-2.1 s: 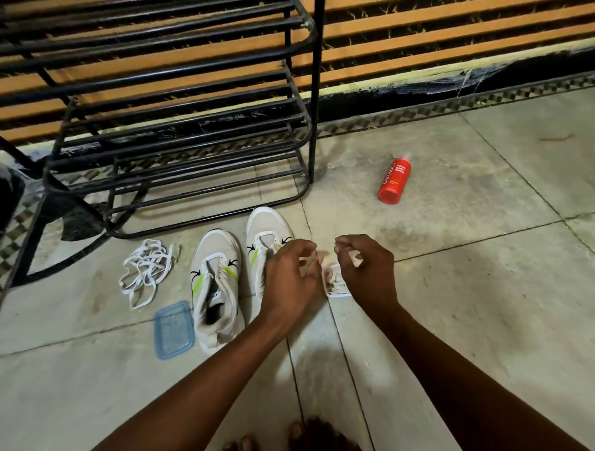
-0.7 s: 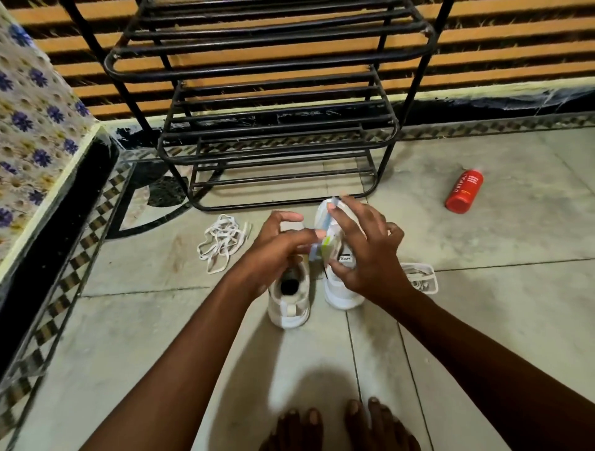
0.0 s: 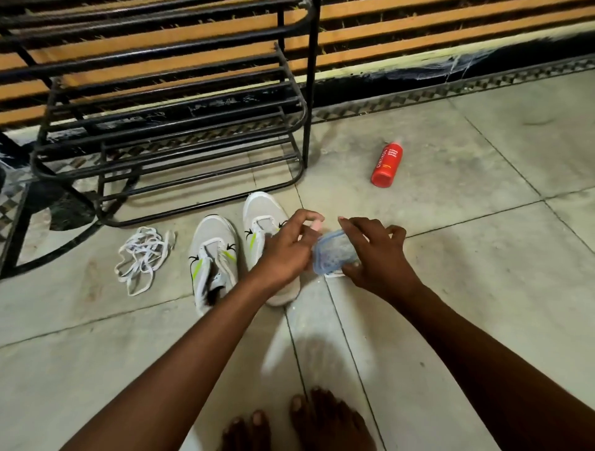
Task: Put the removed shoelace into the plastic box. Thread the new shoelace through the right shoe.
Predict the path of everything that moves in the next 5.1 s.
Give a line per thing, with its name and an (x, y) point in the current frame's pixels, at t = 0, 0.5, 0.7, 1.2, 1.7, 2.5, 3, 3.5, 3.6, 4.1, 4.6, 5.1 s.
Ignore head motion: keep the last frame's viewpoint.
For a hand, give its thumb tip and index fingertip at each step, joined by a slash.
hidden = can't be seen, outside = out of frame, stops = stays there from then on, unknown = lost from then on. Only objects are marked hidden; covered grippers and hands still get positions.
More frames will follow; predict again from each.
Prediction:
blue plastic lid: (335, 252) (345, 261) (343, 261) (348, 258) (349, 259) (350, 261) (325, 208) (262, 118) (257, 105) (253, 82) stops
small clear plastic box: (335, 265) (345, 264) (342, 265) (347, 261) (349, 261) (350, 263) (325, 211) (262, 122) (258, 110) (254, 91) stops
left hand: (321, 220)/(324, 221) (339, 283)/(331, 250) (336, 282)/(329, 254) (332, 271)/(330, 246) (331, 273)/(331, 252) (334, 275)/(328, 254) (307, 213)/(290, 186) (257, 147)/(246, 128) (249, 131)/(239, 119) (250, 119)/(243, 81) (251, 113)/(236, 82) (190, 202)/(187, 190)
right hand: (348, 268)/(345, 222) (357, 277)/(349, 238) (352, 279)/(343, 240) (355, 283)/(356, 255) (357, 279)/(357, 255) (354, 263)/(356, 259) (342, 216)/(347, 221) (284, 125)/(286, 117) (278, 114)/(278, 106) (269, 95)/(266, 88) (273, 98)/(278, 78) (246, 172)/(237, 163)

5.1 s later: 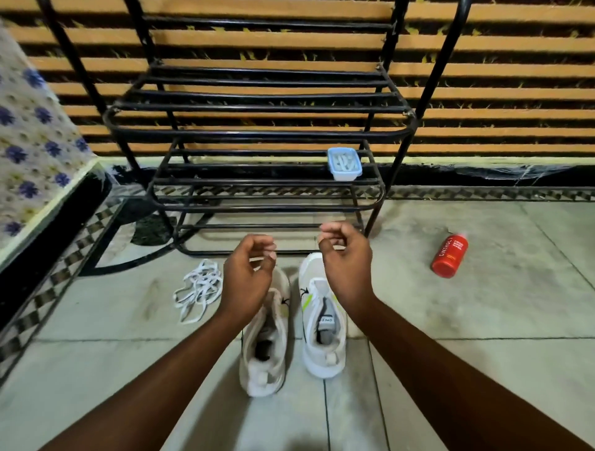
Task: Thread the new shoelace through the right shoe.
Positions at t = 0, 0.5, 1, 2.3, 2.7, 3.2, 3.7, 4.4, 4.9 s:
white shoelace: (199, 290) (199, 290) (199, 292) (231, 274) (216, 281) (209, 287) (206, 309) (212, 319) (213, 357)
left hand: (271, 253)/(272, 243) (190, 329)/(180, 311) (178, 311)/(178, 309) (215, 274)/(221, 275) (192, 266)/(197, 266) (177, 263)/(177, 261) (187, 270)/(189, 268) (170, 269)/(171, 266) (175, 269)/(174, 267)
right hand: (328, 239)/(322, 229) (269, 290)/(263, 288) (277, 297)/(265, 295) (262, 267)/(257, 278) (252, 278)/(255, 279) (232, 303)/(231, 307) (208, 294)/(207, 303) (239, 323)/(243, 316) (234, 330)/(237, 323)

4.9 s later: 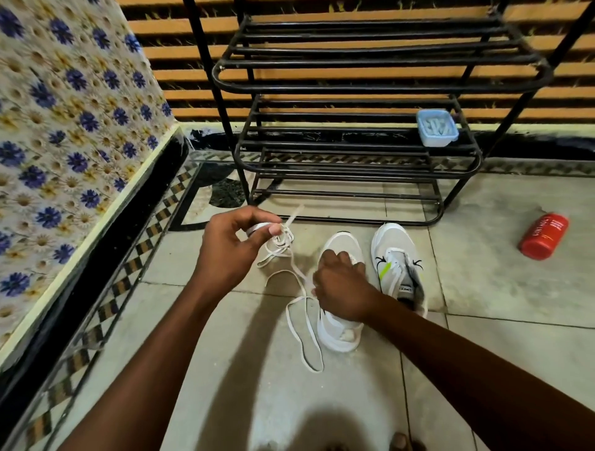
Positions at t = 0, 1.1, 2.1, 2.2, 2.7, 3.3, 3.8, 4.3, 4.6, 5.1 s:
white shoelace: (301, 312) (304, 321) (312, 320) (313, 319) (315, 334) (316, 337) (314, 342) (316, 349) (312, 347) (312, 344)
left hand: (278, 226)/(278, 223) (279, 239)/(280, 240) (304, 263)/(303, 255) (303, 260)/(306, 258) (327, 262)/(329, 262) (338, 269)/(346, 270) (337, 266)/(346, 272) (340, 267)/(346, 263) (343, 269)/(347, 265) (342, 266)/(341, 253)
right hand: (316, 291)/(318, 284) (296, 282)/(312, 292) (314, 301)/(326, 306) (313, 305)/(324, 310) (356, 273)/(359, 259) (357, 278)/(359, 270) (358, 273)/(359, 273) (356, 271)/(369, 277) (355, 269)/(355, 265) (355, 280)/(356, 270)

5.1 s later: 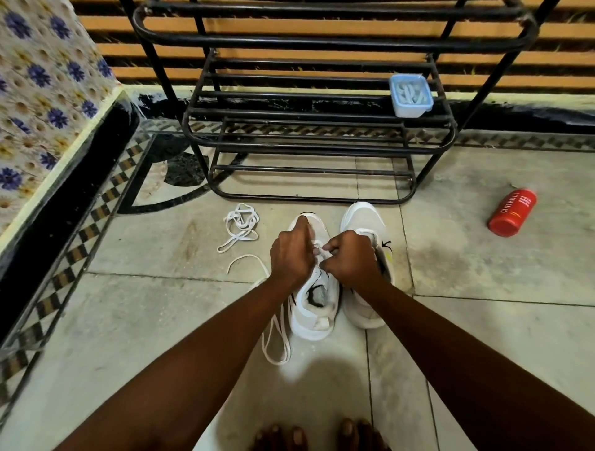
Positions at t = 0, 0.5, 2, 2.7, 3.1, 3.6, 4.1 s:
white shoelace: (276, 333) (277, 330) (276, 328) (331, 233) (357, 239) (332, 242) (312, 251)
right hand: (322, 265)/(323, 254) (326, 266)/(327, 251) (336, 239)/(326, 243) (383, 194)/(379, 187) (459, 223)/(449, 204) (384, 224)/(386, 217) (342, 242)/(337, 243)

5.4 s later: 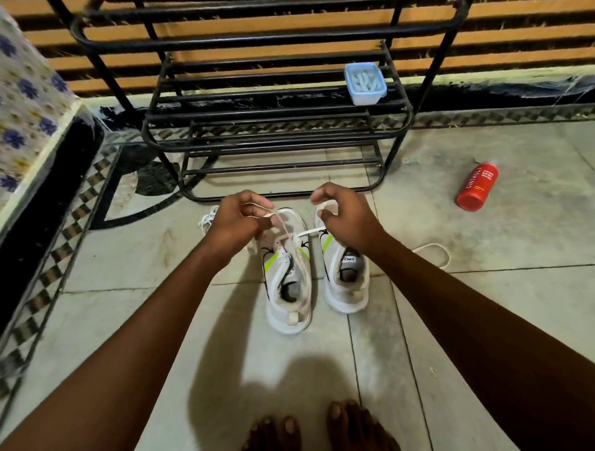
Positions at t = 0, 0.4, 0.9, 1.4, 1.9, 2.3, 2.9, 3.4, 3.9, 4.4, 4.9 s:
white shoelace: (296, 232) (250, 205) (269, 232) (293, 205) (382, 242) (378, 239) stops
left hand: (274, 221)/(269, 211) (224, 215)/(224, 220) (210, 232)/(211, 237) (277, 203)/(275, 200) (293, 267)/(280, 255) (272, 259)/(272, 247) (269, 260)/(274, 247) (272, 259)/(275, 244) (272, 261)/(276, 251) (276, 260)/(280, 247) (272, 262)/(280, 244)
right hand: (323, 217)/(313, 202) (283, 190)/(282, 195) (334, 200)/(332, 203) (311, 213)/(296, 206) (300, 222)/(298, 224) (295, 237)/(287, 236) (287, 243)/(286, 245) (287, 244)/(288, 238) (289, 243)/(288, 230) (291, 243)/(283, 221) (293, 244)/(283, 220)

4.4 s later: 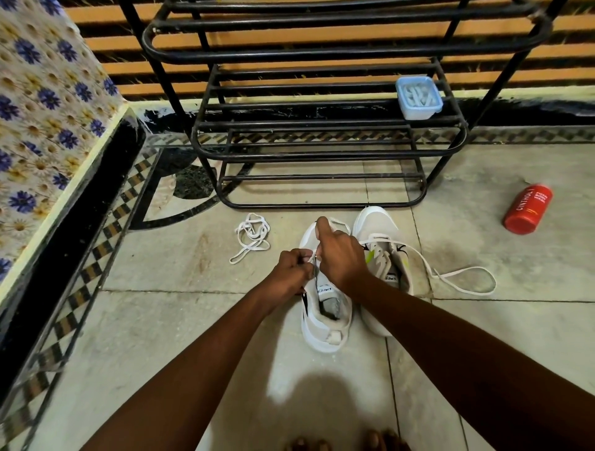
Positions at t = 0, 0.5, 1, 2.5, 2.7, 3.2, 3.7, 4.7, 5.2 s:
white shoelace: (423, 260) (422, 259) (421, 257) (405, 246) (407, 245) (377, 240) (373, 242) (378, 241) (415, 263)
left hand: (314, 275)/(317, 260) (310, 276)/(315, 257) (307, 254)/(311, 255) (313, 259)/(309, 255) (302, 257)/(305, 257) (288, 219)/(289, 220) (251, 182)/(258, 187) (281, 219)/(289, 229) (295, 221)/(297, 227)
right hand: (328, 257)/(321, 234) (329, 258)/(322, 234) (334, 276)/(336, 270) (337, 288)/(338, 286) (341, 302)/(339, 289) (340, 300)/(338, 291) (340, 300)/(338, 291) (335, 283)/(333, 278) (357, 249)/(343, 237)

